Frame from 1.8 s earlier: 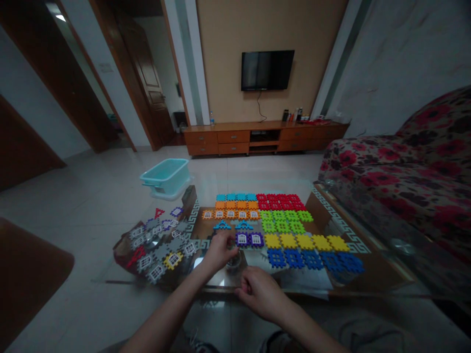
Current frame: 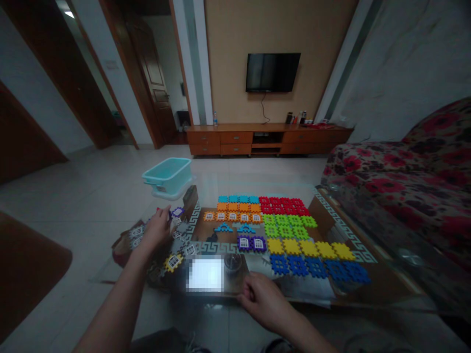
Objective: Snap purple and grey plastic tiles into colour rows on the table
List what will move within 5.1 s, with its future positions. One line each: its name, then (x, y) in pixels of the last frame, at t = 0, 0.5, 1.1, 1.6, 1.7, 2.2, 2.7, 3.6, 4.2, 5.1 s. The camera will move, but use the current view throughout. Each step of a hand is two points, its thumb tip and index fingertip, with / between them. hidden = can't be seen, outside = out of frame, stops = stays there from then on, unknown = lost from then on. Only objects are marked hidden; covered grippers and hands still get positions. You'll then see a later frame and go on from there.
purple tile with white window: (166, 221) (208, 226) (238, 250) (237, 252) (239, 254) (243, 252) (243, 252) (256, 251) (260, 245) (254, 255)
purple tile with white window: (177, 212) (177, 212) (177, 212) (177, 212) (177, 212) (177, 212) (179, 210) (219, 221) (246, 246) (250, 256)
left hand: (171, 220)/(171, 207) (208, 221)/(207, 224) (240, 246)/(234, 242) (243, 249)/(240, 246) (236, 242)/(234, 239) (189, 219)/(184, 213) (188, 218)/(184, 212) (222, 239)/(228, 221) (244, 273)/(257, 250) (253, 290)/(269, 268)
right hand: (246, 298)/(249, 299) (243, 297)/(248, 299) (248, 268)/(250, 262) (247, 275)/(241, 259) (247, 274)/(241, 257) (249, 270)/(242, 257) (250, 267)/(241, 259) (255, 255)/(254, 252) (260, 248)/(262, 237) (261, 252)/(263, 245)

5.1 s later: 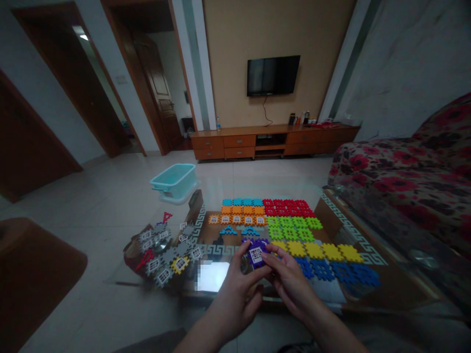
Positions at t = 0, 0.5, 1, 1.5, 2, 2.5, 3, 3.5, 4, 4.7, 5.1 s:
purple tile with white window: (256, 256) (257, 267) (257, 276) (253, 270) (254, 269) (254, 269) (255, 270) (254, 267) stops
purple tile with white window: (252, 257) (253, 266) (254, 276) (250, 271) (251, 271) (251, 271) (251, 272) (250, 268) (248, 269) (244, 266) (244, 266)
left hand: (257, 291)/(272, 269) (257, 283)/(255, 250) (262, 301)/(258, 258) (250, 283)/(255, 256) (253, 285)/(256, 254) (254, 286)/(255, 256) (252, 287)/(257, 259) (251, 288)/(256, 256) (247, 285)/(257, 256) (253, 279)/(249, 250) (254, 279)/(249, 249)
right hand: (264, 253)/(266, 247) (262, 265)/(256, 253) (259, 269)/(256, 260) (255, 275)/(246, 259) (256, 278)/(246, 257) (256, 280)/(246, 259) (256, 282)/(246, 260) (253, 280)/(248, 257) (253, 279)/(247, 258) (254, 284)/(252, 256) (256, 282)/(253, 257)

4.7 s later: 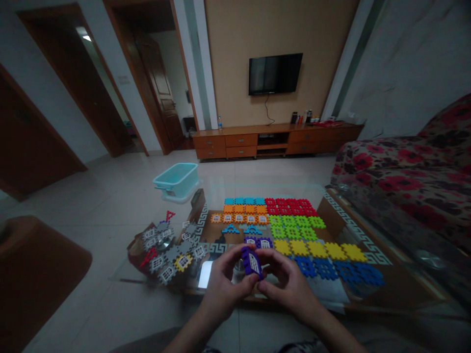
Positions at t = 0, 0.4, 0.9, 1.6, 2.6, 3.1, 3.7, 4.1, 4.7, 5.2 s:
purple tile with white window: (253, 263) (254, 263) (259, 262) (258, 265) (257, 264) (258, 265) (261, 259) stops
left hand: (256, 278)/(252, 248) (257, 277)/(252, 248) (261, 279)/(254, 245) (259, 264)/(255, 272) (258, 261)/(255, 272) (259, 262)/(257, 270) (256, 266)/(254, 258) (249, 270)/(253, 271) (248, 268)/(250, 273) (247, 270)/(251, 261)
right hand: (257, 282)/(255, 255) (259, 280)/(256, 256) (269, 276)/(263, 251) (272, 273)/(264, 252) (270, 275)/(264, 251) (271, 276)/(264, 252) (275, 271)/(269, 248) (273, 267)/(271, 245) stops

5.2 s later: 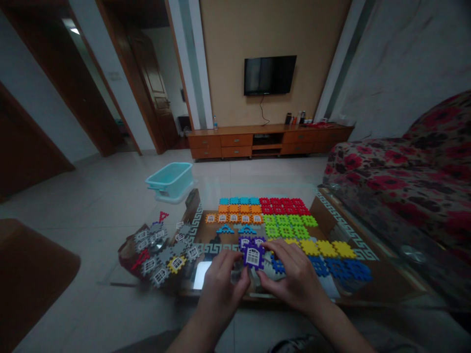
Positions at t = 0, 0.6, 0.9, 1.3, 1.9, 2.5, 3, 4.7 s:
purple tile with white window: (253, 256) (252, 261) (253, 264) (252, 256) (253, 260) (254, 261) (254, 262) (230, 243)
left hand: (241, 270)/(245, 260) (242, 275)/(247, 268) (244, 278)/(247, 274) (254, 271)/(248, 277) (257, 275)/(247, 281) (256, 277)/(249, 282) (258, 279)/(249, 284) (223, 250)/(226, 248)
right hand: (266, 266)/(263, 246) (267, 270)/(259, 249) (265, 274)/(259, 252) (262, 274)/(255, 242) (263, 273)/(252, 249) stops

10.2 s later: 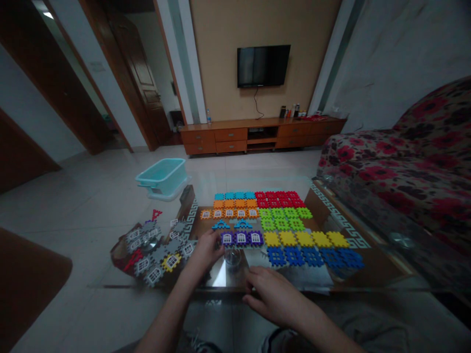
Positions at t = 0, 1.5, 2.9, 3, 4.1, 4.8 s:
purple tile with white window: (152, 232) hidden (150, 232) (150, 232) (186, 229) (230, 265)
left hand: (222, 246)/(222, 244) (152, 224)/(143, 219) (154, 227)/(150, 221) (154, 227)/(150, 220) (188, 228)/(186, 217) (234, 264)/(228, 260)
right hand: (248, 300)/(250, 296) (248, 304)/(249, 301) (248, 301)/(248, 300) (248, 301)/(248, 300) (247, 302)/(248, 300) (237, 269)/(239, 271)

